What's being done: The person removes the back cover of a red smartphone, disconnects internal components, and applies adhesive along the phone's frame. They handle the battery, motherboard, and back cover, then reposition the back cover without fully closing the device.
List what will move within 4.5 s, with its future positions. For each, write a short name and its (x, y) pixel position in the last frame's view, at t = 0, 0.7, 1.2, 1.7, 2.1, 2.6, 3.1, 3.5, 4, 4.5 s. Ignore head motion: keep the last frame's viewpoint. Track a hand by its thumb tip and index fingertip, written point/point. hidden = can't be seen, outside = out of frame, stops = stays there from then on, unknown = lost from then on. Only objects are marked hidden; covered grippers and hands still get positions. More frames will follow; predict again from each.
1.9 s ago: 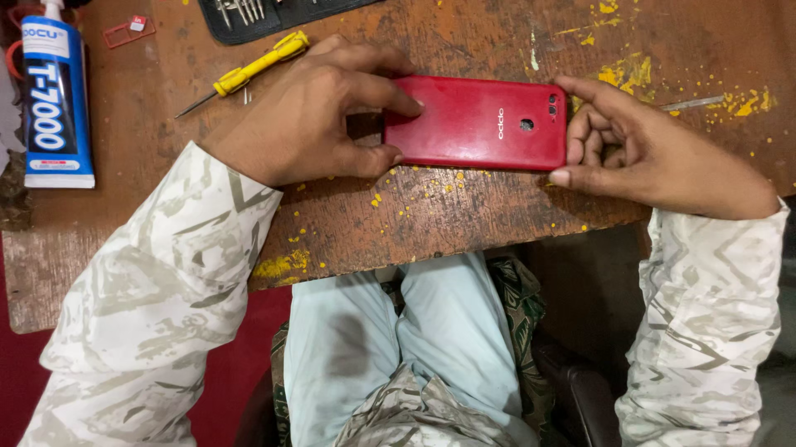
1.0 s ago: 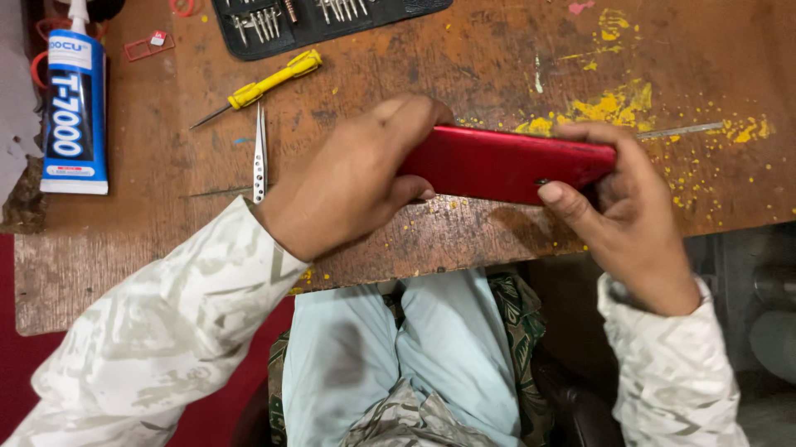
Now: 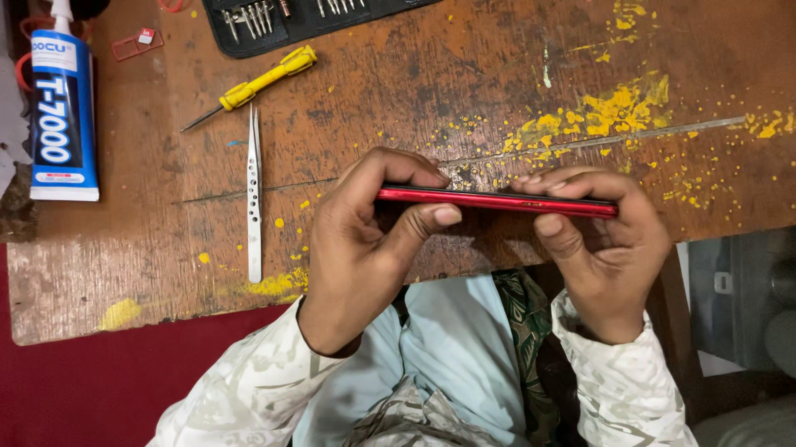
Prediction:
red smartphone body: (496, 200) (490, 206) (485, 201) (484, 200) (485, 200) (491, 213) (492, 212) (491, 205) (479, 183) (478, 191)
red phone back cover with grey inside: (496, 204) (491, 206) (480, 202) (476, 202) (478, 204) (481, 219) (481, 218) (480, 210) (465, 190) (468, 192)
left hand: (454, 209)/(430, 191) (458, 212)/(422, 190) (456, 205)/(409, 192) (458, 204)/(410, 190) (515, 226)/(494, 198) (508, 218)/(497, 202) (511, 217)/(501, 201) (464, 212)/(499, 187) (434, 163)/(449, 109) (476, 272)/(482, 138)
right hand: (542, 215)/(561, 198) (538, 222)/(555, 205) (535, 219)/(549, 207) (567, 208)/(553, 199) (558, 224)/(556, 205) (561, 240)/(553, 213) (561, 230)/(550, 214) (567, 214)/(549, 208) (605, 161)/(552, 164) (597, 139)/(538, 147)

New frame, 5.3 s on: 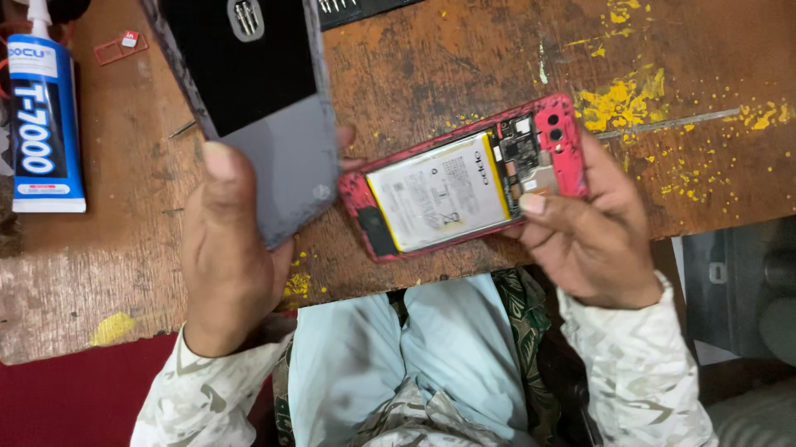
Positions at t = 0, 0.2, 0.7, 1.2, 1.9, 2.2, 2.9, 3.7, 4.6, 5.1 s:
red smartphone body: (463, 178) (470, 183) (467, 201) (466, 210) (469, 216) (468, 205) (460, 186) stops
red phone back cover with grey inside: (252, 93) (265, 108) (293, 110) (311, 159) (309, 148) stops
left hand: (210, 176)/(307, 128) (262, 151)/(308, 133) (294, 169)/(274, 165) (307, 165)/(278, 90) (464, 198)/(442, 187) (463, 173)/(447, 171) (440, 140)/(439, 150) (437, 141)/(434, 149) (436, 127)/(438, 136) (436, 140)/(441, 148)
right hand: (534, 198)/(531, 116) (542, 193)/(538, 109) (541, 201)/(522, 120) (534, 210)/(516, 123) (530, 205)/(521, 126) (505, 136)/(496, 142) (493, 132)/(485, 141) (478, 144)/(486, 154) (502, 90)/(478, 134) (483, 107)/(473, 142)

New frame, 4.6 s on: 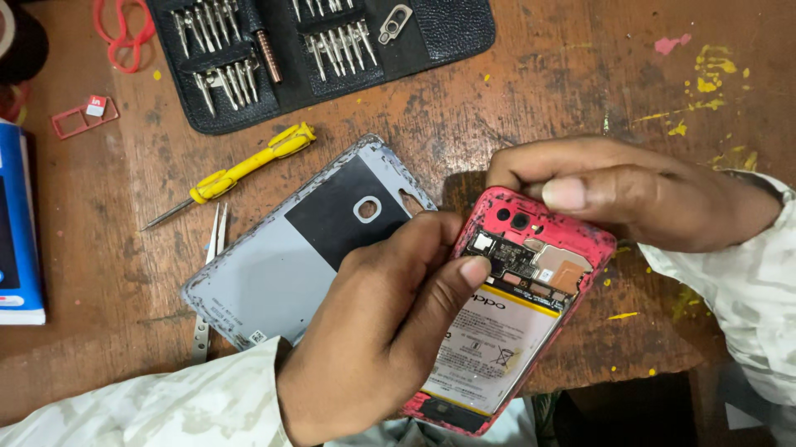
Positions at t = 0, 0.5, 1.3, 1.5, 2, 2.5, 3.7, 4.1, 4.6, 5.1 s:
red smartphone body: (500, 312) (499, 312) (499, 313) (498, 313) (497, 314) (498, 311) (485, 328) (486, 325) (497, 322) (494, 325)
left hand: (483, 264)/(479, 259) (478, 266)/(477, 261) (479, 271)/(474, 261) (480, 270)/(474, 261) (479, 271)/(469, 261) (486, 292)/(475, 280) (479, 285)/(483, 290) (477, 284)/(464, 297) (463, 285)/(478, 295) (455, 291)/(464, 296)
right hand: (558, 201)/(514, 227) (532, 217)/(509, 238) (526, 251)/(512, 241) (528, 253)/(510, 238) (552, 257)/(521, 249) (507, 237)/(501, 238) (506, 283)/(493, 269) (511, 282)/(486, 261) (515, 276)/(498, 259) (506, 283)/(490, 258)

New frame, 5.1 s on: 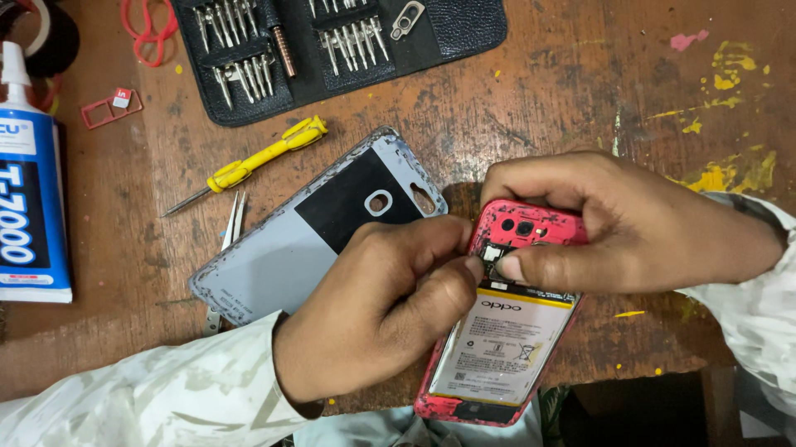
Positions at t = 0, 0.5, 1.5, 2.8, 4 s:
red smartphone body: (502, 313) (498, 313) (504, 314) (531, 322) (517, 308)
left hand: (464, 277)/(473, 283) (465, 276)/(466, 286) (484, 305)/(504, 280) (474, 275)/(512, 264) (470, 279)/(476, 277)
right hand: (515, 272)/(500, 248) (522, 273)/(502, 252) (520, 269)/(501, 247) (541, 231)/(516, 227) (529, 267)/(514, 237)

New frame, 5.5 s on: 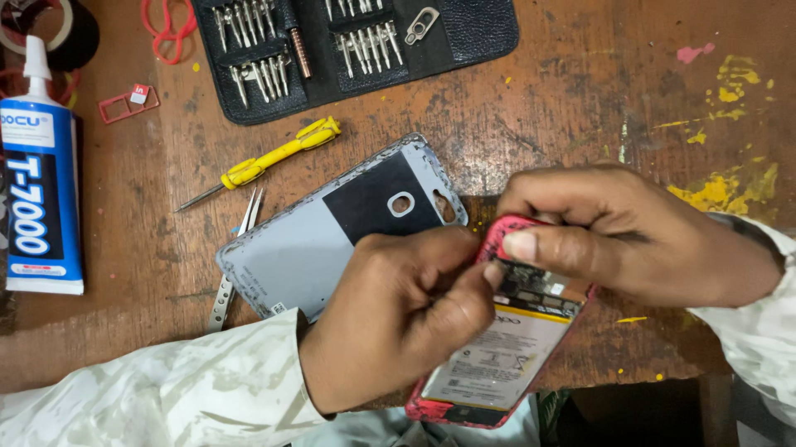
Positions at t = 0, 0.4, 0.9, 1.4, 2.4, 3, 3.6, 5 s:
red smartphone body: (504, 323) (502, 264) (508, 280) (506, 280) (511, 276) (512, 267) (511, 261) (510, 267)
left hand: (491, 273)/(488, 290) (444, 225)/(470, 245) (475, 263)/(493, 235) (468, 261)/(496, 227) (468, 264)/(494, 224) (474, 254)/(505, 208) (455, 227)/(481, 202) (464, 215)/(471, 175)
right hand: (524, 238)/(510, 257) (540, 261)/(502, 210) (546, 255)/(506, 248) (555, 243)/(512, 233) (550, 229)/(529, 245) (550, 218)/(521, 226) (552, 207)/(523, 222) (548, 207)/(516, 215)

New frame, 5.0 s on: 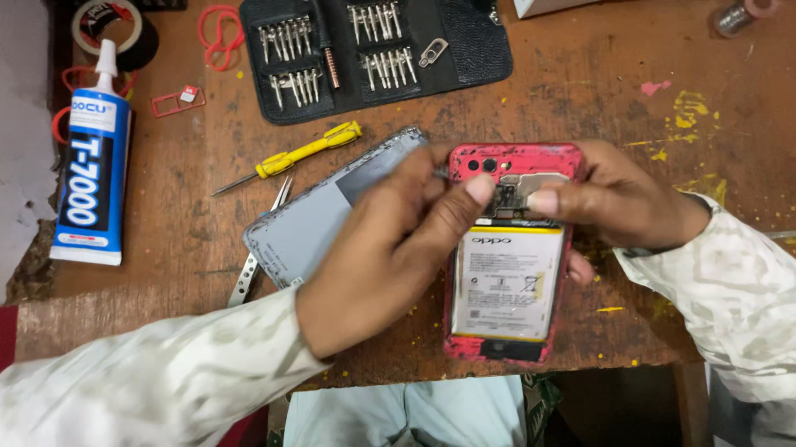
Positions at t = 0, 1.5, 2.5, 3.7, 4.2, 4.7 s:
red smartphone body: (510, 252) (480, 231) (478, 267) (472, 282) (485, 200) (501, 222)
red phone back cover with grey inside: (342, 209) (456, 213) (478, 267) (471, 281) (488, 203) (502, 226)
left hand: (476, 194)/(480, 170) (423, 237)/(414, 142) (444, 231)/(452, 178) (448, 241)/(459, 193) (464, 252)/(458, 217) (452, 263)/(449, 219)
right hand: (543, 204)/(515, 215) (548, 136)/(526, 170) (529, 219)/(505, 194) (530, 237)/(507, 222) (556, 169)/(538, 129) (558, 233)/(535, 187)

